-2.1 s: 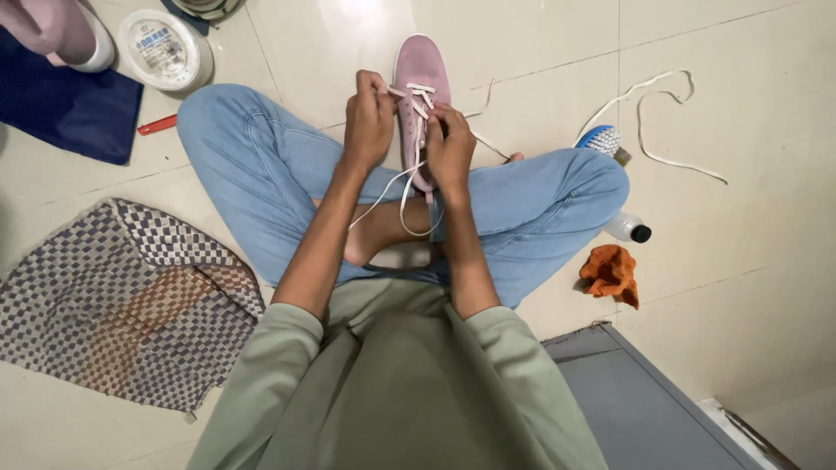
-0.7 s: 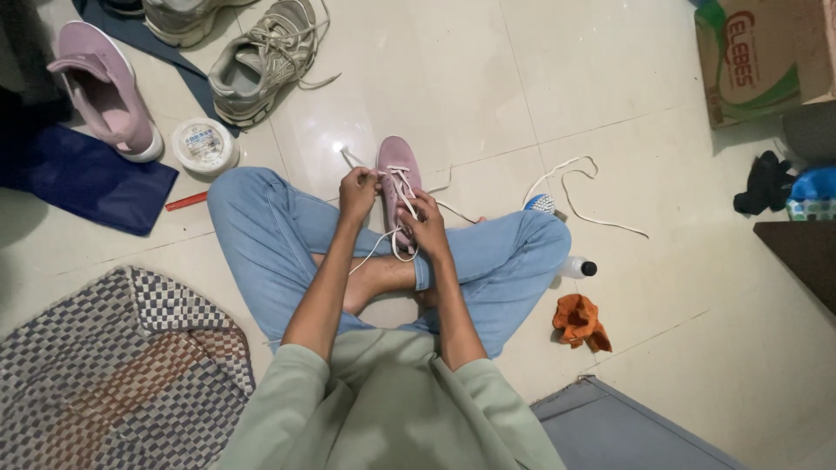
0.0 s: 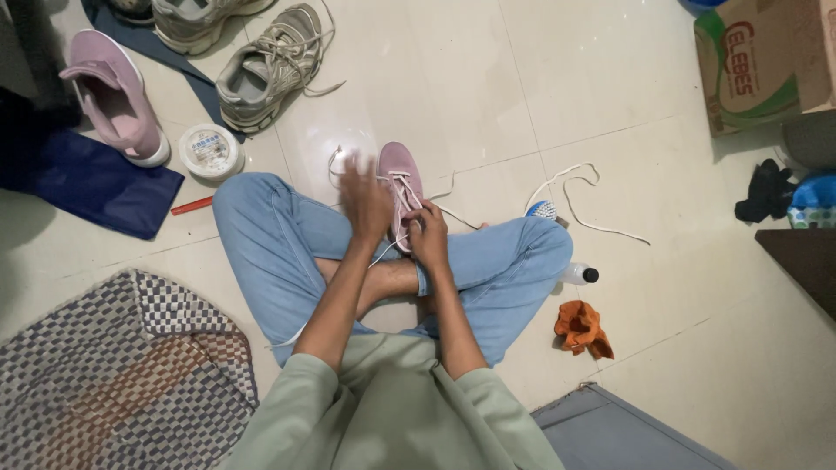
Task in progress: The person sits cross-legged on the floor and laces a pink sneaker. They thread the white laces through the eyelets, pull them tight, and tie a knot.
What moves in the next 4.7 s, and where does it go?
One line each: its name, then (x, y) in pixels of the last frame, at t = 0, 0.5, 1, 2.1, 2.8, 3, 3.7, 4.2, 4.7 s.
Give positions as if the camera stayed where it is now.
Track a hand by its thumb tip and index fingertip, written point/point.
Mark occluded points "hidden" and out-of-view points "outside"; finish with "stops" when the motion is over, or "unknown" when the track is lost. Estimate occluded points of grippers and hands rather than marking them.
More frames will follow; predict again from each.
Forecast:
white shoelace: (402, 191) (412, 190) (414, 186) (411, 187) (401, 184) (391, 178) (396, 188) (400, 180) (405, 180)
left hand: (380, 185)/(363, 161) (386, 183)/(384, 182) (380, 185)/(387, 188) (374, 183)/(375, 193) (385, 182)/(380, 166) (393, 195)/(380, 170) (381, 191)/(376, 178) (379, 188)/(375, 176) (381, 179)/(379, 178)
right hand: (409, 221)/(407, 211) (440, 218)/(446, 202) (452, 207)/(456, 200) (437, 211)/(435, 204) (420, 205)/(417, 204) (404, 181)/(401, 174) (425, 141)/(419, 153) (578, 158)/(580, 170) (417, 217)/(438, 201)

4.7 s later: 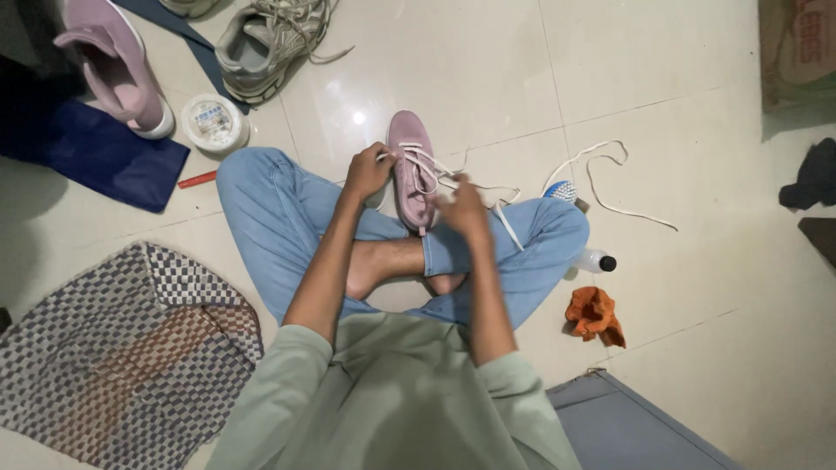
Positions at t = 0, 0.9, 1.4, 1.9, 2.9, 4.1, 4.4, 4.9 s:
left hand: (395, 155)/(393, 154) (323, 155)/(312, 152) (398, 149)/(396, 153) (395, 150)/(396, 159) (394, 158)/(390, 159) (346, 147)/(343, 155) (330, 155)/(326, 151) (310, 133)/(303, 132)
right hand: (431, 198)/(454, 181) (434, 197)/(445, 188) (430, 195)/(439, 184) (432, 192)/(438, 179) (432, 195)/(433, 182) (438, 192)/(440, 182) stops

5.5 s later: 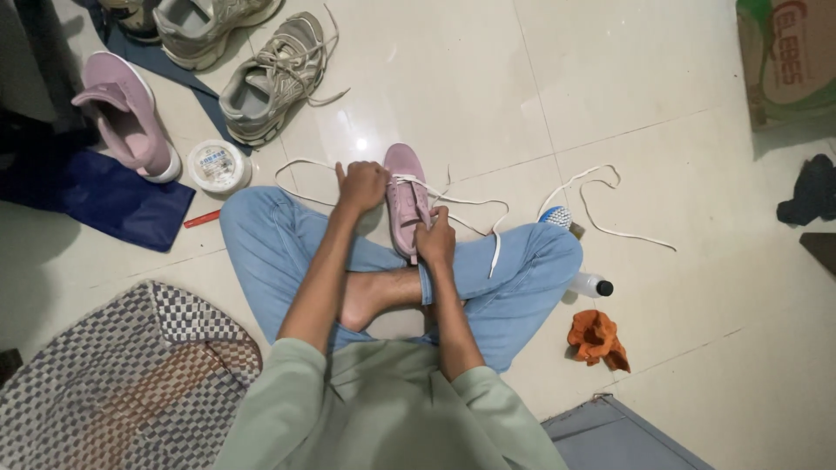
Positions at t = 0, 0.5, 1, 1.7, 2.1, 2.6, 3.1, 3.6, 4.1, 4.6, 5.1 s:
left hand: (383, 173)/(381, 170) (389, 189)/(387, 192) (381, 189)/(380, 192) (387, 187)/(383, 188) (390, 184)/(388, 184) (389, 184)/(389, 184) (388, 183)/(386, 182) (379, 188)/(385, 187) (385, 180)/(386, 190) (381, 190)/(381, 191) (379, 205)/(372, 205)
right hand: (422, 224)/(431, 214) (423, 223)/(432, 214) (424, 223)/(431, 214) (401, 189)/(397, 183) (401, 187)/(396, 182) (399, 187)/(399, 181) (400, 185)/(399, 179) (400, 186)/(399, 186) (410, 181)/(400, 180) (409, 189)/(410, 175) (412, 191)/(413, 184)

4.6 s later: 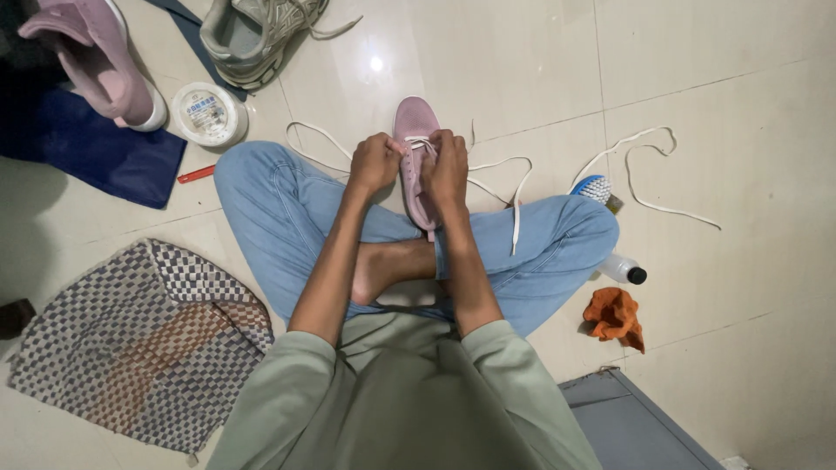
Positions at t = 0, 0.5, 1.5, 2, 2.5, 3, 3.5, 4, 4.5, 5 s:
pink sneaker: (417, 162) (412, 169) (446, 169) (446, 171) (453, 171) (451, 168) (451, 167) (451, 170) (450, 172) (447, 208)
white shoelace: (417, 142) (416, 153) (446, 153) (445, 152) (451, 152) (448, 150) (450, 154) (455, 157) (448, 145) (491, 159)
left hand: (397, 152)/(397, 153) (395, 172)/(387, 171) (309, 130)/(304, 135) (222, 125)/(216, 138) (168, 160)/(170, 162) (243, 144)/(217, 119) (435, 175)/(449, 162) (446, 164)/(447, 162) (440, 137)/(450, 128) (444, 144)/(448, 138)
right hand: (429, 154)/(432, 138) (433, 156)/(435, 150) (468, 170)/(467, 166) (463, 171)/(460, 167) (466, 171)/(467, 161) (460, 186)/(464, 186) (453, 218)/(463, 204) (439, 217)/(458, 196) (460, 206)/(465, 201) (560, 206)/(576, 191)

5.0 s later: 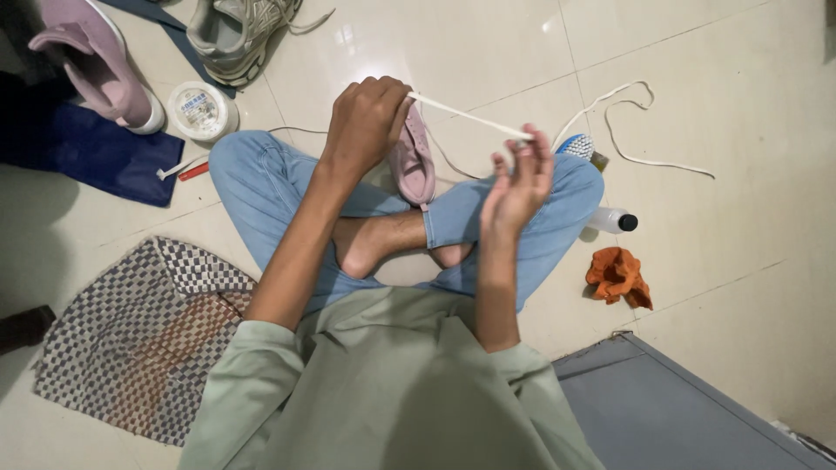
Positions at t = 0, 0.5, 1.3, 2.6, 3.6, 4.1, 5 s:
pink sneaker: (413, 146) (413, 146) (413, 146) (394, 148) (409, 144) stops
white shoelace: (451, 111) (482, 150) (495, 143) (356, 146) (410, 133) stops
left hand: (404, 101)/(408, 95) (448, 164)/(442, 159) (449, 162)/(448, 166) (39, 294)/(139, 277) (408, 138)/(411, 139) (405, 137)/(411, 136) (413, 137)/(414, 131)
right hand: (523, 149)/(538, 135) (637, 156)/(660, 136) (637, 158)/(659, 119) (405, 146)/(409, 133) (427, 140)/(423, 130) (425, 138)/(420, 127) (423, 132)/(421, 127)

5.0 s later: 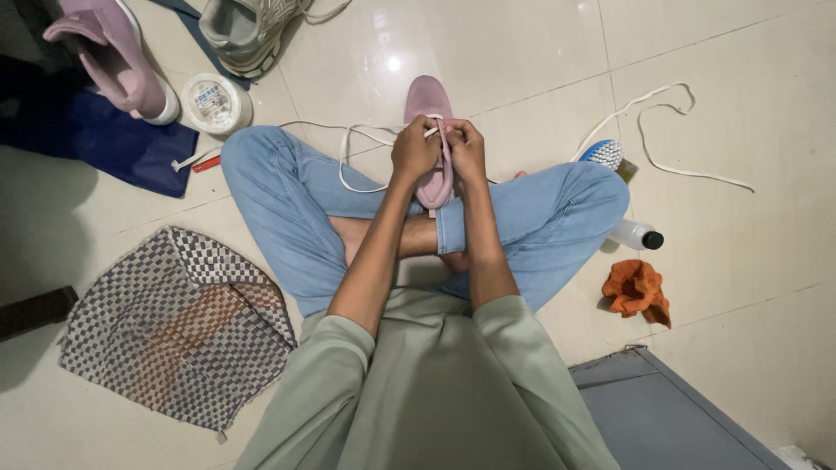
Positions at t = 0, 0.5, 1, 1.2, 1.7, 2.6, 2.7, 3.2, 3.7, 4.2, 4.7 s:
left hand: (436, 134)/(438, 128) (434, 126)/(440, 127) (439, 130)/(441, 134) (437, 131)/(441, 135) (438, 131)/(441, 136) (438, 136)/(440, 132) (438, 136)/(440, 132) (429, 158)/(416, 143) (428, 166)/(407, 150) (426, 166)/(409, 157) (426, 165)/(410, 157)
right hand: (447, 127)/(445, 122) (456, 124)/(455, 126) (466, 127)/(461, 131) (463, 124)/(460, 130) (455, 125)/(455, 132) (459, 125)/(460, 131) (464, 125)/(465, 131) (446, 127)/(448, 128) (447, 125)/(450, 125) (463, 125)/(465, 126) (476, 123)/(467, 128)

